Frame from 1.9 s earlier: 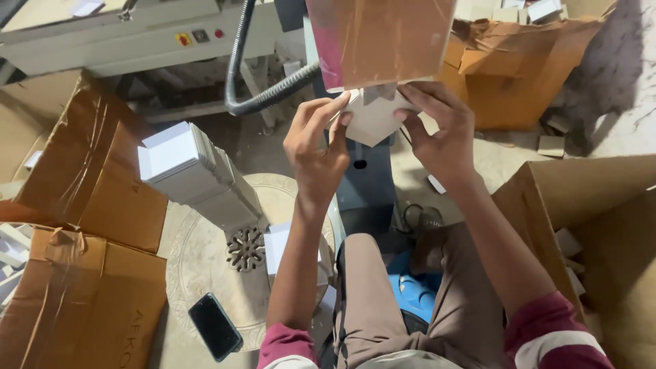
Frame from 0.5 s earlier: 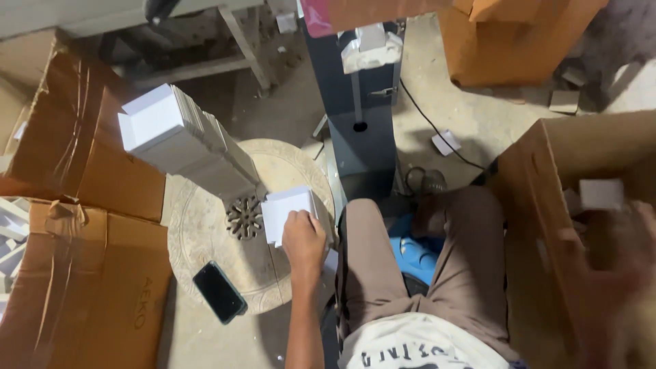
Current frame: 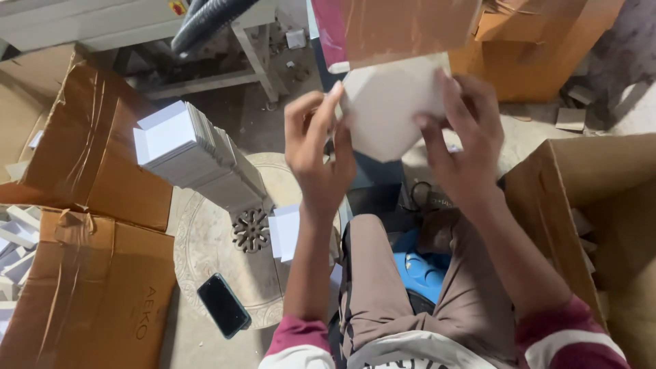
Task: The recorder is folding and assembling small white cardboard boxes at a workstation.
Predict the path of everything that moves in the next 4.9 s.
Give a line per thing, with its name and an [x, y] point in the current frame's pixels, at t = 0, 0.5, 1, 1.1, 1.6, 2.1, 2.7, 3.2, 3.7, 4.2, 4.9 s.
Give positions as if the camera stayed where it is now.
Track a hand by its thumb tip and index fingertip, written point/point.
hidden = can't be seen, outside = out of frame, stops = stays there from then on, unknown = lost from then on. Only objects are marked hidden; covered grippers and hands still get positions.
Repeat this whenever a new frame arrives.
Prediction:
small white cardboard box: [393, 107] [382, 93] [376, 93] [375, 91] [376, 89] [377, 92] [394, 124] [491, 216] [586, 226] stops
small white cardboard box: [286, 232] [286, 232] [286, 232] [286, 232] [286, 232] [286, 232] [286, 232] [286, 232] [296, 224] [387, 201] [379, 103]
left hand: [343, 118]/[340, 92] [356, 103]/[366, 84] [341, 96]/[342, 72] [345, 99]/[350, 74] [339, 98]/[341, 70] [345, 90]/[346, 65] [375, 174]/[332, 92] [395, 249]/[358, 184] [329, 235]/[319, 236] [348, 211]/[347, 203] [338, 107]/[344, 81]
right hand: [419, 120]/[437, 80] [418, 107]/[419, 70] [410, 97]/[408, 62] [411, 96]/[409, 59] [419, 94]/[407, 65] [414, 95]/[414, 56] [433, 157]/[422, 146] [492, 272]/[554, 191] [453, 227]/[466, 195] [409, 215]/[413, 177] [417, 100]/[417, 68]

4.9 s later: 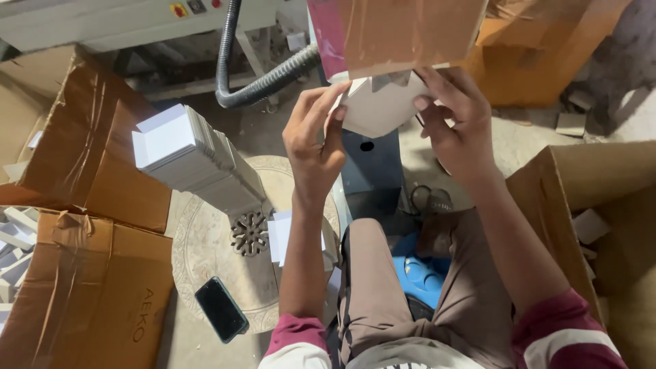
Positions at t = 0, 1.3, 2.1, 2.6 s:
small white cardboard box: [380, 104] [380, 92] [373, 96] [418, 188]
left hand: [338, 106]/[344, 80] [344, 97]/[344, 73] [343, 97]/[337, 69] [378, 234]/[343, 124]
right hand: [418, 100]/[418, 68] [415, 90]/[411, 58] [402, 89]/[403, 55] [434, 214]/[436, 185]

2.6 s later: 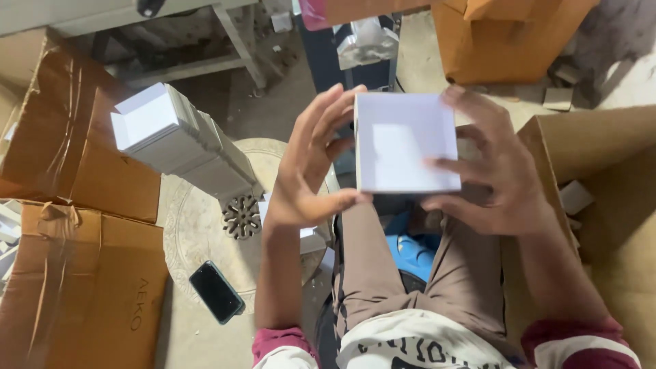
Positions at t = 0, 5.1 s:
left hand: [370, 203]/[333, 94] [373, 135]/[373, 127]

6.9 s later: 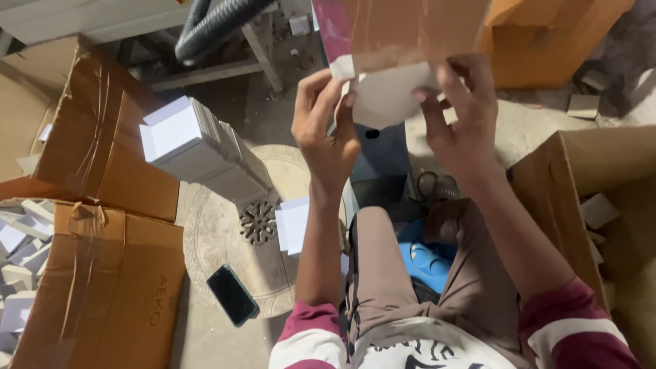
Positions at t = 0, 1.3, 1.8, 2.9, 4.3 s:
small white cardboard box: [392, 93] [383, 86] [383, 94] [376, 84] [433, 193]
left hand: [347, 94]/[345, 73] [346, 92]/[350, 67] [343, 94]/[342, 74] [342, 92]/[341, 63] [417, 245]/[388, 154]
right hand: [421, 93]/[428, 63] [417, 83]/[420, 55] [434, 94]/[419, 63] [427, 90]/[414, 87] [440, 246]/[424, 221]

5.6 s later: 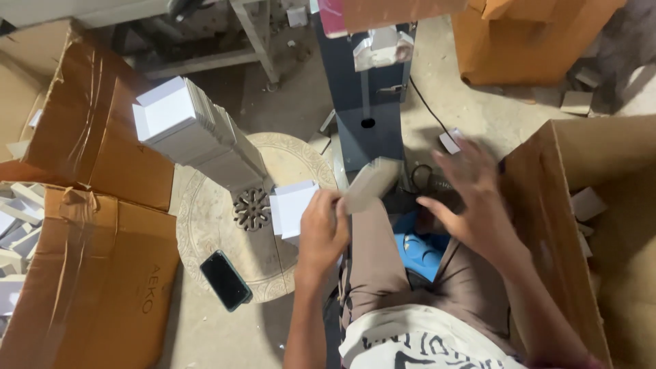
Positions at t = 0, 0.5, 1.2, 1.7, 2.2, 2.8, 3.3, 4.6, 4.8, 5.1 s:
small white cardboard box: [370, 184] [411, 152] [409, 148] [405, 105] [384, 80] [390, 65] [382, 69] [388, 75] [383, 72] [379, 81]
left hand: [343, 200]/[342, 198] [375, 169]/[367, 145] [375, 166]/[365, 140] [359, 125]/[350, 97] [343, 87]/[344, 62] [351, 86]/[354, 59] [352, 80]/[357, 51] [366, 91]/[386, 67] [347, 84]/[347, 56] [347, 87]/[344, 58]
right hand: [426, 200]/[438, 153] [433, 171]/[449, 127] [435, 165]/[452, 118] [423, 124]/[455, 76] [414, 78]/[422, 50] [432, 78]/[461, 38] [414, 75]/[423, 38] [419, 92]/[418, 57] [419, 71]/[424, 35] [413, 78]/[413, 51]

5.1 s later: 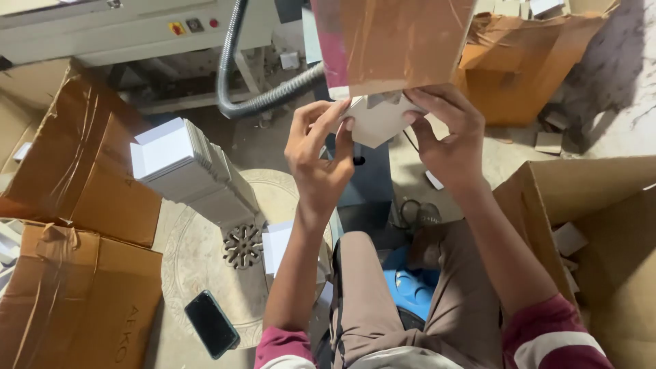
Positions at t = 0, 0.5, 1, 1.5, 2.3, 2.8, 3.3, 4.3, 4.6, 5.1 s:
small white cardboard box: [377, 118] [394, 174] [623, 201] hidden hidden hidden hidden hidden hidden hidden
small white cardboard box: [277, 247] [277, 247] [293, 236] [399, 208] [402, 109] [384, 111] [394, 106] [402, 138] [402, 152] [379, 145]
left hand: [348, 123]/[346, 97] [368, 223]/[336, 138] [336, 231]/[315, 223] [355, 217]/[354, 212] [372, 121]/[385, 104] [345, 113]/[352, 90] [339, 132]/[353, 101] [366, 146]/[354, 121] [377, 169]/[374, 148] [364, 156]/[363, 135]
right hand: [409, 116]/[409, 92] [415, 226]/[421, 192] [529, 322]/[578, 247] [424, 224]/[440, 179] [426, 123]/[428, 96] [410, 112]/[412, 77] [417, 112]/[437, 69] [450, 136]/[449, 117] [435, 158]/[432, 138] [473, 158]/[481, 147]

